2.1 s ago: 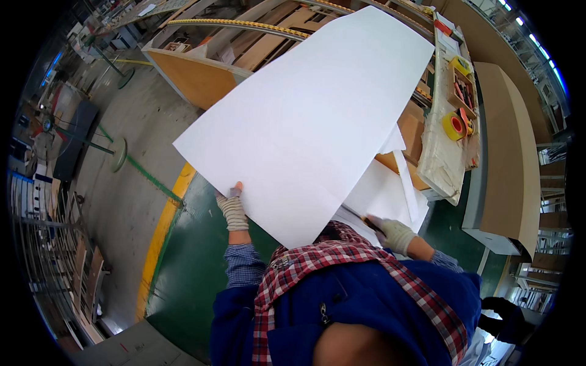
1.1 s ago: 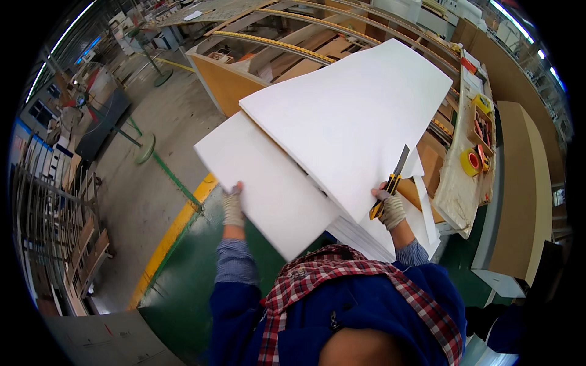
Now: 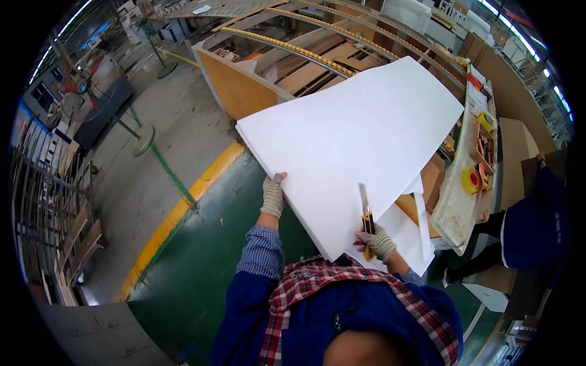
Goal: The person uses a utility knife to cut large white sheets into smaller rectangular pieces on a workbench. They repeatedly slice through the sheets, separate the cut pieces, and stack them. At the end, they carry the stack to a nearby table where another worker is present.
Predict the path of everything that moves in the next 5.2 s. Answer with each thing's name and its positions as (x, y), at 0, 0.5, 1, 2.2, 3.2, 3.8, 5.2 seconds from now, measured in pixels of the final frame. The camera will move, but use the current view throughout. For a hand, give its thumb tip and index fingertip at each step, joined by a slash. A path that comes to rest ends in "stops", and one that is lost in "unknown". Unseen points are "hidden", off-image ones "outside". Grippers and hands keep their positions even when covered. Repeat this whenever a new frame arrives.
yellow and black utility knife: (367, 220) (314, 117) (298, 115) (431, 246) (427, 176) (383, 216) (379, 207)
large white foam sheet: (348, 146) (360, 139) (360, 131) (352, 149) (380, 106) (344, 143) (345, 137)
bunch of rectangular white foam pieces: hidden hidden hidden hidden (269, 194) (300, 201) hidden
left hand: (281, 174)/(281, 171) (281, 183)/(281, 179) (280, 186)/(281, 183) (274, 182)/(276, 180) (238, 190)/(244, 183) (275, 163)/(286, 163) (286, 163)/(281, 157)
right hand: (358, 234)/(363, 232) (320, 126)/(315, 114) (305, 122)/(298, 115) (427, 256)/(430, 242) (411, 177)/(416, 175) (362, 222)/(371, 221) (370, 215)/(375, 213)

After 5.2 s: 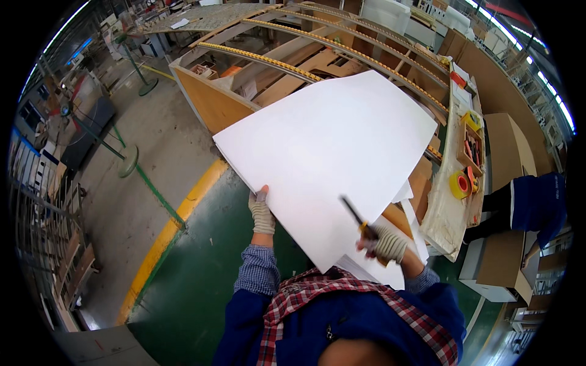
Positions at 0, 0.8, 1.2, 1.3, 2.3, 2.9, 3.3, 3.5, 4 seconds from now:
yellow and black utility knife: (363, 228) (291, 123) (304, 142) (314, 150) (400, 212) (469, 173) (522, 249) (529, 296) (519, 326)
large white foam sheet: (325, 156) (331, 163) (336, 172) (338, 174) (360, 153) (396, 129) (461, 162) (505, 179) (547, 223)
bunch of rectangular white foam pieces: hidden hidden hidden hidden (296, 201) (233, 225) (290, 226) (317, 220) (315, 203)
left hand: (266, 188)/(261, 181) (268, 200)/(266, 195) (268, 199)/(268, 196) (269, 198)/(269, 196) (262, 192)/(270, 189) (196, 232)/(208, 224) (256, 225)/(270, 217) (280, 214)/(291, 210) (286, 209)/(290, 202)
right hand: (355, 238)/(360, 234) (299, 132)/(291, 124) (314, 149)/(303, 140) (325, 158)/(314, 150) (394, 204)/(397, 205) (451, 176)/(459, 163) (500, 243)/(513, 228) (517, 278)/(529, 270) (517, 312)/(523, 309)

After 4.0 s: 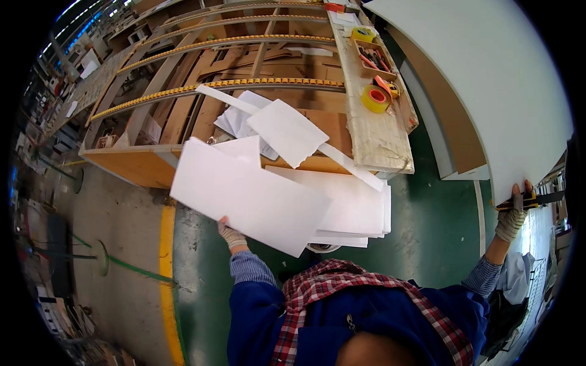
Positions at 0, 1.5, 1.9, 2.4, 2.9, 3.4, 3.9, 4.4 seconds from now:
yellow and black utility knife: (528, 201) (499, 250) (503, 242) (508, 248) (508, 243) (489, 241) (393, 241) (368, 249)
large white foam sheet: (494, 82) (493, 156) (478, 122) (495, 154) (493, 151) (470, 142) (393, 142) (385, 161)
bunch of rectangular white foam pieces: (247, 197) (230, 225) (242, 201) (279, 225) (331, 206) (285, 197) stops
left hand: (223, 219)/(226, 209) (195, 234)/(205, 226) (206, 208)/(212, 204) (244, 244)/(248, 233) (309, 224)/(308, 224) (352, 204)/(354, 226) (336, 176)/(335, 173) (321, 192)/(315, 190)
right hand: (516, 189)/(523, 182) (493, 234)/(503, 229) (495, 229)/(503, 221) (501, 238)/(508, 230) (501, 234)/(508, 228) (474, 232)/(484, 226) (375, 241)/(383, 239) (356, 257)/(360, 254)

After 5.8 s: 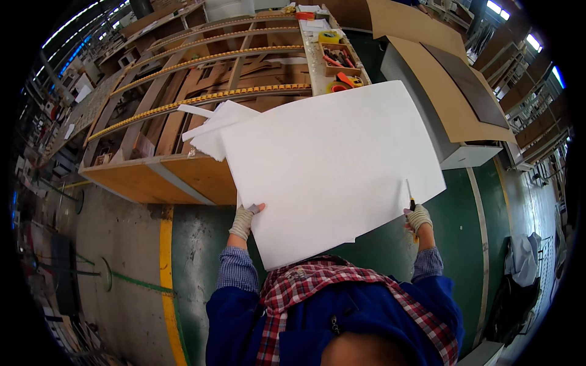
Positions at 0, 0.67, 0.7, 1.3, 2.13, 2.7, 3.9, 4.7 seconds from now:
yellow and black utility knife: (412, 205) (322, 164) (320, 162) (307, 127) (374, 130) (377, 117) (367, 119) (326, 61)
large white foam sheet: (330, 169) (326, 175) (326, 176) (329, 174) (314, 161) (310, 162) (317, 172) (330, 153)
left hand: (265, 205)/(259, 199) (255, 203)/(251, 197) (257, 204)/(253, 198) (266, 207)/(261, 200) (239, 143)/(225, 127) (258, 181)/(252, 183) (273, 234)/(279, 229) (260, 191)/(258, 192)
right hand: (406, 209)/(409, 207) (324, 173)/(320, 161) (322, 170)/(319, 158) (307, 135)/(307, 123) (366, 135)/(370, 127) (372, 124)/(379, 116) (362, 124)/(364, 119) (329, 78)/(327, 68)

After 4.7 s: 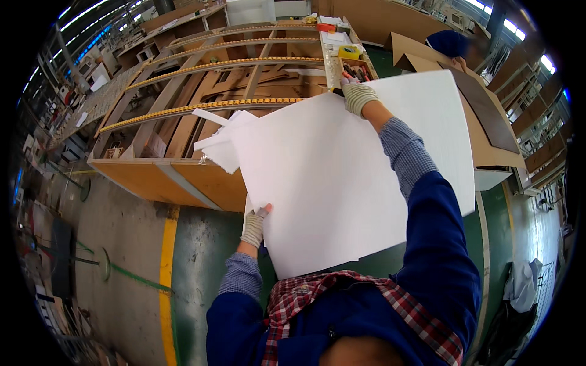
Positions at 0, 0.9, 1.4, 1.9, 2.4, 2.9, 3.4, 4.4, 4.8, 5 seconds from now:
yellow and black utility knife: (346, 79) (284, 141) (287, 145) (327, 187) (393, 260) (405, 208) (421, 201) (365, 233) (363, 191) (307, 134)
large white foam sheet: (343, 174) (331, 164) (334, 162) (336, 165) (357, 158) (366, 150) (365, 142) (333, 170) stops
bunch of rectangular white foam pieces: hidden hidden hidden hidden (291, 209) (285, 207) (229, 194) hidden hidden hidden
left hand: (270, 206)/(267, 205) (281, 215)/(278, 219) (280, 214)/(278, 217) (277, 211)/(276, 216) (276, 213)/(274, 217) (266, 209)/(262, 211) (213, 196)/(213, 198) (272, 185)/(280, 184) (281, 195)/(281, 194) (283, 195)/(282, 197)
right hand: (348, 97)/(346, 86) (287, 146)/(287, 143) (289, 151)/(289, 148) (334, 193)/(330, 187) (397, 267)/(394, 254) (392, 208)/(400, 206) (406, 200)/(412, 185) (350, 238)/(354, 225) (359, 203)/(366, 194) (312, 145)/(312, 136)

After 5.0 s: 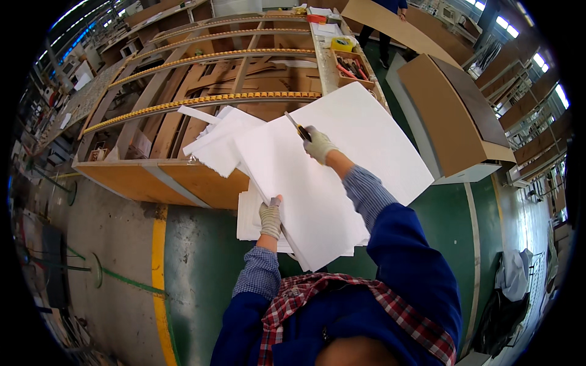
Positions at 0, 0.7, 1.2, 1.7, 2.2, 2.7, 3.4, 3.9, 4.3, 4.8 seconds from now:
yellow and black utility knife: (302, 132) (292, 129) (334, 187) (405, 253) (415, 197) (413, 209) (377, 226) (319, 114) (322, 128) (376, 234)
large white foam sheet: (330, 169) (329, 169) (330, 166) (351, 164) (365, 146) (357, 146) (327, 175) (325, 175) (324, 176) (335, 181)
left hand: (279, 196)/(276, 197) (276, 199)/(275, 202) (275, 197)/(274, 199) (274, 193)/(270, 195) (255, 186)/(252, 187) (271, 181)/(268, 181) (293, 185)/(288, 185) (291, 190)/(287, 191) (290, 190)/(288, 191) (287, 186)/(286, 188)
right hand: (307, 142)/(306, 134) (296, 137)/(295, 132) (341, 197)/(337, 187) (404, 264)/(404, 253) (403, 195)/(410, 192) (397, 209)/(404, 208) (365, 234)/(370, 232) (324, 123)/(322, 116) (326, 137)/(325, 131) (381, 252)/(380, 233)

